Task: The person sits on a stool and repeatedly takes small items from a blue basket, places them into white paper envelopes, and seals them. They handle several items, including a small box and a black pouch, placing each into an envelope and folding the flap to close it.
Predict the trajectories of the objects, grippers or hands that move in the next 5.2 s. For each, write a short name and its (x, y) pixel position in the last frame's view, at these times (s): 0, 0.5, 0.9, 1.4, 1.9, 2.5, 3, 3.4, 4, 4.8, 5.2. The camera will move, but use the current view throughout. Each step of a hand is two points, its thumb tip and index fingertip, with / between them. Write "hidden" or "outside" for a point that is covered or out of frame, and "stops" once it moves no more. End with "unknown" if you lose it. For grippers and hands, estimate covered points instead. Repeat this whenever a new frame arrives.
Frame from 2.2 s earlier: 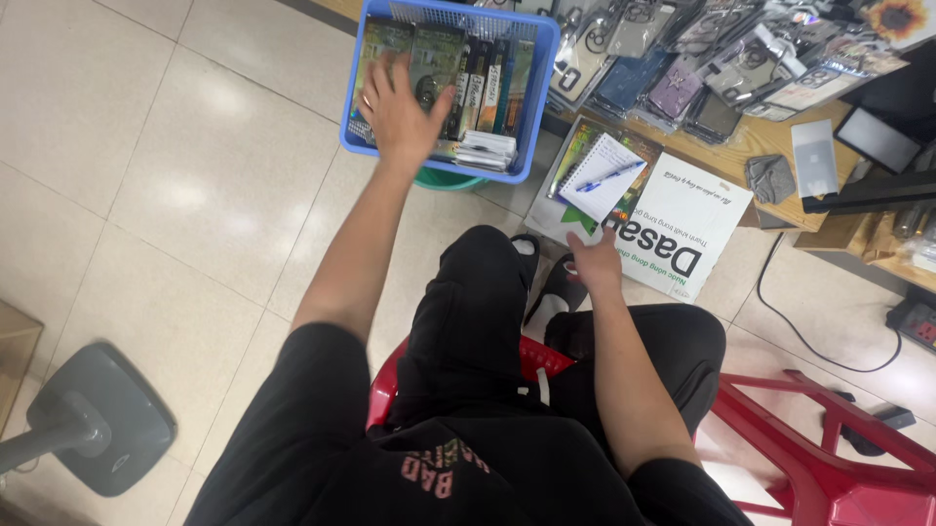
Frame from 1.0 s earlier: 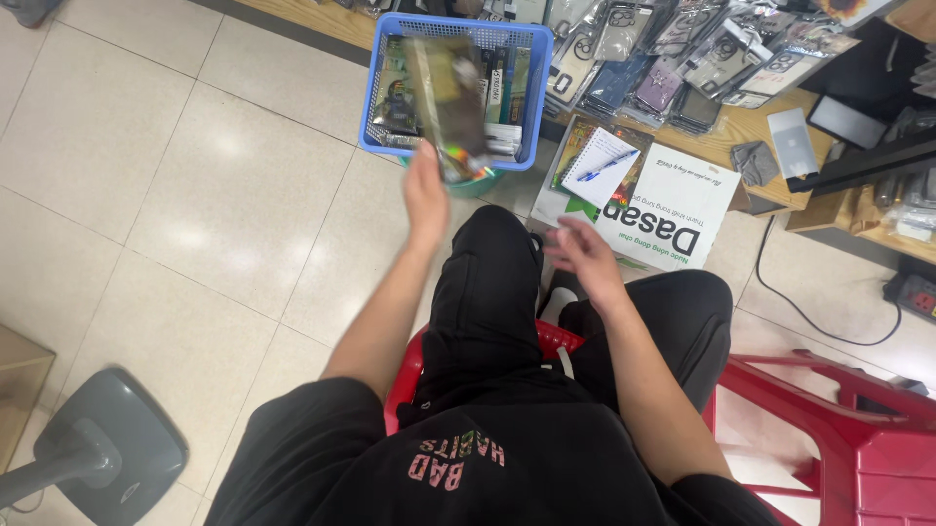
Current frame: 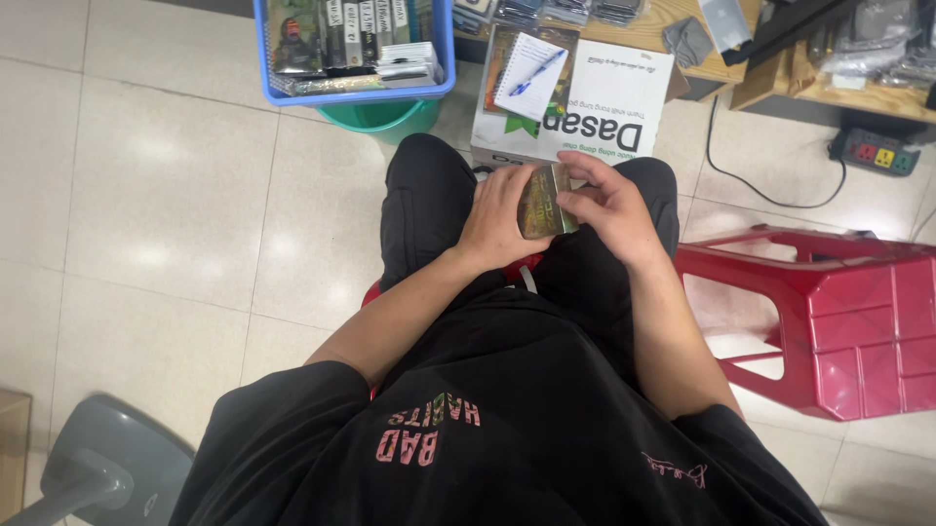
dark green screen protector box: (543, 203) (549, 217) (542, 236) (541, 245) (552, 253) (523, 183) (527, 181) (527, 180) (535, 172) (538, 147) (519, 157)
left hand: (556, 244)/(543, 170) (559, 258)/(556, 183) (546, 250)/(547, 246) (559, 247)/(563, 226) (559, 247)/(554, 236) (481, 155)/(487, 158) (488, 155)/(499, 162) (489, 158)/(498, 166) (495, 158)/(487, 153) (534, 155)/(513, 123) (473, 131)/(470, 147)
right hand: (563, 205)/(567, 164) (575, 239)/(574, 181) (582, 224)/(585, 202) (587, 235)/(581, 216) (576, 246)/(567, 219) (588, 207)/(582, 189) (562, 232)/(578, 201) (583, 228)/(594, 193) (604, 208)/(602, 196) (595, 174)/(556, 169) (581, 179)/(575, 175)

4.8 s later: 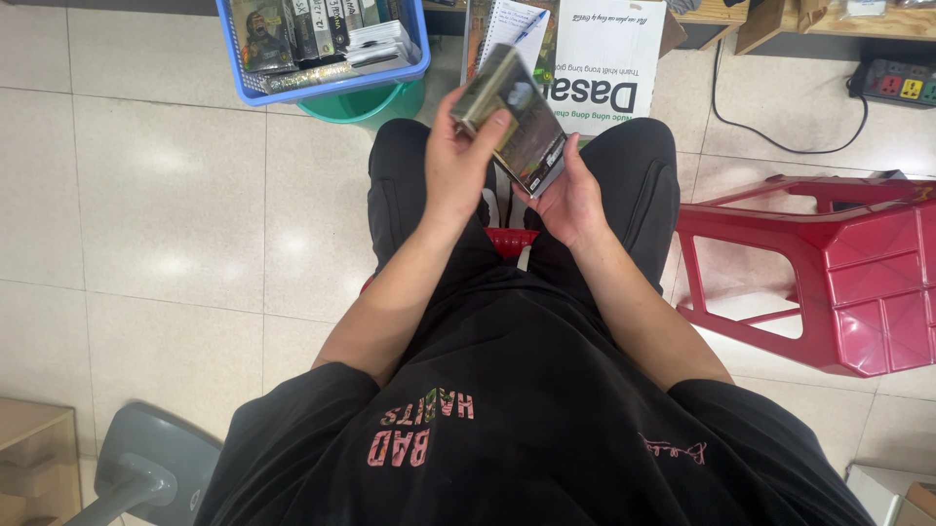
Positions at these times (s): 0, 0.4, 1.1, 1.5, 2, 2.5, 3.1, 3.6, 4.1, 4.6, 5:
dark green screen protector box: (515, 120) (497, 132) (461, 129) (416, 133) (563, 97) (609, 57) (601, 55) stops
stack of white envelopes: hidden hidden (556, 156) (636, 151) (691, 205) (686, 204) (557, 245) (522, 272) (512, 257) (528, 194) (525, 246)
left hand: (507, 129)/(485, 97) (444, 110)/(444, 127) (411, 113)/(414, 122) (379, 100)/(400, 101) (532, 106)/(525, 124) (614, 79)/(575, 104) (562, 268)/(591, 278) (527, 297)/(590, 252) (544, 243)/(555, 232) (490, 148)/(501, 128) (515, 191)/(528, 195)
right hand: (579, 141)/(540, 140) (566, 148)/(561, 144) (555, 159)/(568, 146) (661, 177)/(659, 155) (709, 218)/(691, 216) (699, 225)/(686, 207) (560, 258)/(546, 208) (664, 237)/(702, 87) (527, 302)/(543, 185) (544, 217)/(542, 193) (539, 260)/(534, 232)

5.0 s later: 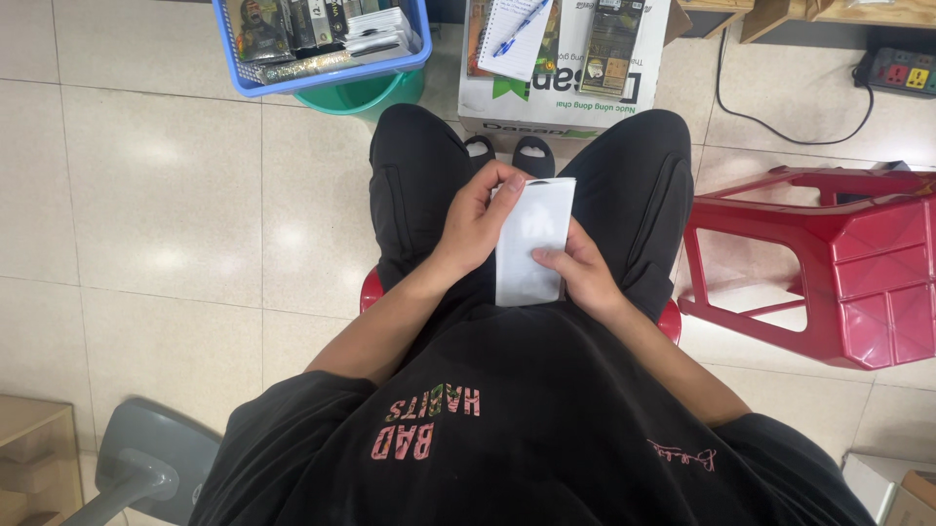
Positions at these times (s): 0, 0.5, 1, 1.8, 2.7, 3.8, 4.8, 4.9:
stack of white envelopes: (532, 241) (547, 222) (691, 6) (633, 47) stops
single white envelope: hidden hidden hidden hidden (519, 242) (543, 254) (503, 246) (501, 243)
black screen protector: hidden hidden hidden hidden hidden (584, 181) (540, 205) (538, 208)
left hand: (521, 184)/(534, 188) (523, 201)/(522, 161) (459, 150)/(436, 127) (457, 146)/(440, 128) (558, 219)/(557, 227) (551, 283)/(584, 250) (506, 162)/(580, 188) (510, 154)/(580, 177)
right hand: (543, 255)/(538, 226) (547, 240)/(555, 206) (683, 16)/outside (636, 54)/(657, 45) (580, 234)/(573, 238) (611, 161)/(615, 160) (555, 159)/(562, 146) (543, 165)/(551, 146)

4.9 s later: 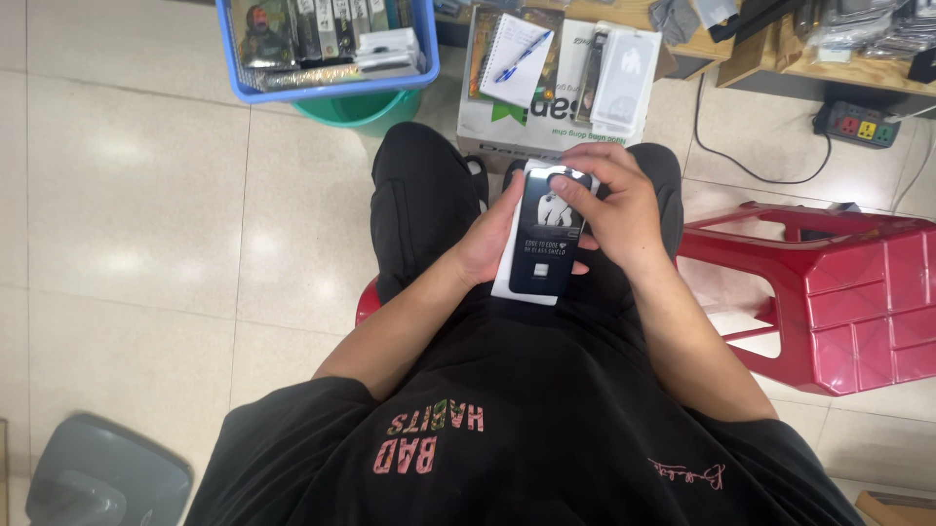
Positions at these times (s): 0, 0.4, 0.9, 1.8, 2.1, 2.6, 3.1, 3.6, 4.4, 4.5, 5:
single white envelope: (512, 263) (509, 270) (461, 130) (478, 96) (494, 101) (545, 120) (533, 252) (520, 181) (532, 121) (534, 120) (519, 104)
black screen protector: (548, 231) (534, 232) (487, 149) (515, 156) (523, 162) (558, 162) (564, 215) (538, 146) (516, 160) (518, 156) (510, 149)
left hand: (526, 178)/(591, 204) (525, 172)/(563, 190) (422, 120)/(510, 107) (458, 126)/(514, 102) (479, 119)/(523, 113) (515, 145)/(534, 158) (557, 148)/(570, 139) (481, 108)/(563, 101) (482, 125)/(538, 125) (493, 124)/(529, 119) (468, 114)/(505, 119)
right hand: (556, 190)/(564, 172) (514, 252)/(531, 169) (512, 280)/(517, 218) (512, 292)/(500, 187) (515, 282)/(504, 173) (528, 257)/(519, 161) (572, 254)/(556, 151) (543, 208)/(569, 170) (505, 274)/(515, 207) (500, 290)/(506, 209) (495, 280)/(497, 178)

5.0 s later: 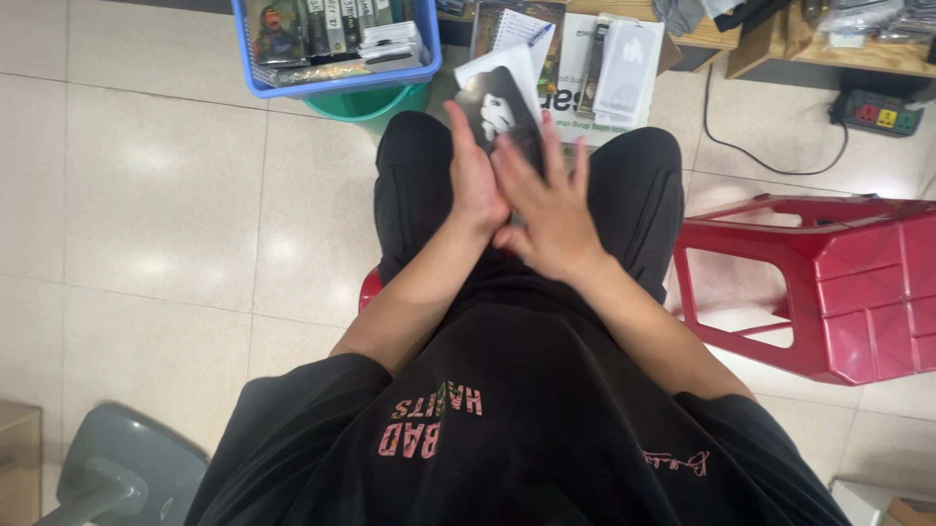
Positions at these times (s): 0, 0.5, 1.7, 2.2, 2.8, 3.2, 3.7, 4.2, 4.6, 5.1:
single white envelope: (512, 85) (524, 169) (524, 218) (536, 208) (532, 209) (529, 219) (524, 222) stops
black screen protector: (505, 129) (563, 122) (630, 193) (658, 148) (658, 160) (649, 166) (620, 178) (598, 176) (597, 174) (607, 184)
left hand: (461, 91)/(502, 103) (527, 145)/(542, 123) (539, 184)/(530, 179) (550, 197)/(544, 185) (545, 197)/(536, 184) (545, 202)/(544, 199) (545, 208)/(538, 197) (550, 220)/(538, 193) stops
right hand: (492, 256)/(494, 159) (527, 195)/(548, 101) (693, 191)/(685, 160) (710, 161)/(719, 158) (715, 162)/(741, 183) (697, 168)/(724, 182) (665, 178)/(684, 180) (640, 173)/(656, 168) (638, 170)/(655, 165) (651, 180)/(670, 169)

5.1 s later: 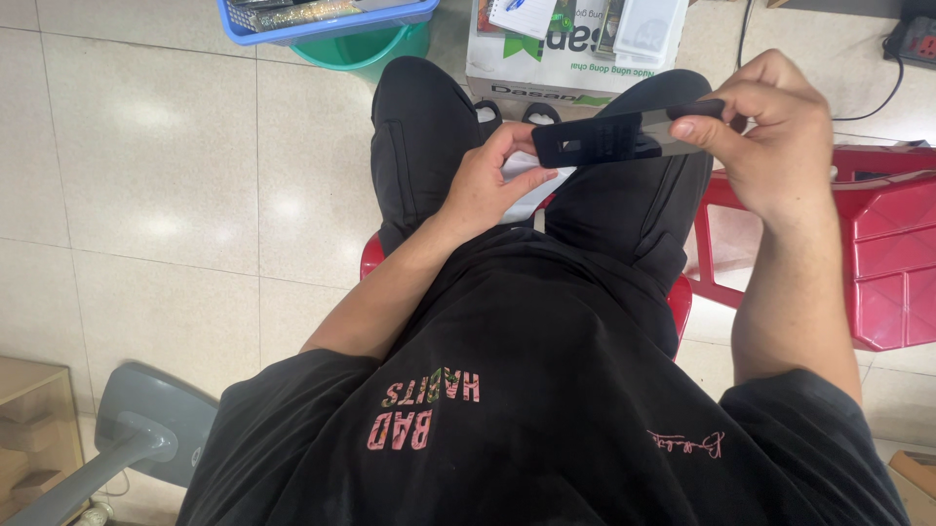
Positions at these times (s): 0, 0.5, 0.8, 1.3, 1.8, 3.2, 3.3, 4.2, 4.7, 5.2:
single white envelope: (532, 187) (531, 187) (532, 187) (531, 186) (530, 187) (536, 185) (538, 184) (549, 189) (543, 186) (539, 100)
black screen protector: (624, 136) (609, 128) (602, 133) (608, 128) (603, 136) (603, 148) (606, 141) (633, 172) (626, 169) (613, 145)
left hand: (555, 180)/(549, 146) (554, 182)/(527, 171) (554, 182)/(541, 161) (554, 182)/(538, 160) (553, 180)/(541, 150) (562, 180)/(552, 149) (563, 178)/(553, 142) (556, 188)/(543, 197) (548, 184)/(548, 157) (499, 58)/(506, 70)
right hand: (676, 131)/(700, 118) (659, 126)/(678, 117) (650, 130)/(669, 121) (657, 127)/(678, 118) (650, 135)/(672, 123) (627, 145)/(645, 137) (642, 135)/(658, 123) (660, 163)/(666, 169) (636, 152)/(643, 166) (634, 138)/(629, 158)

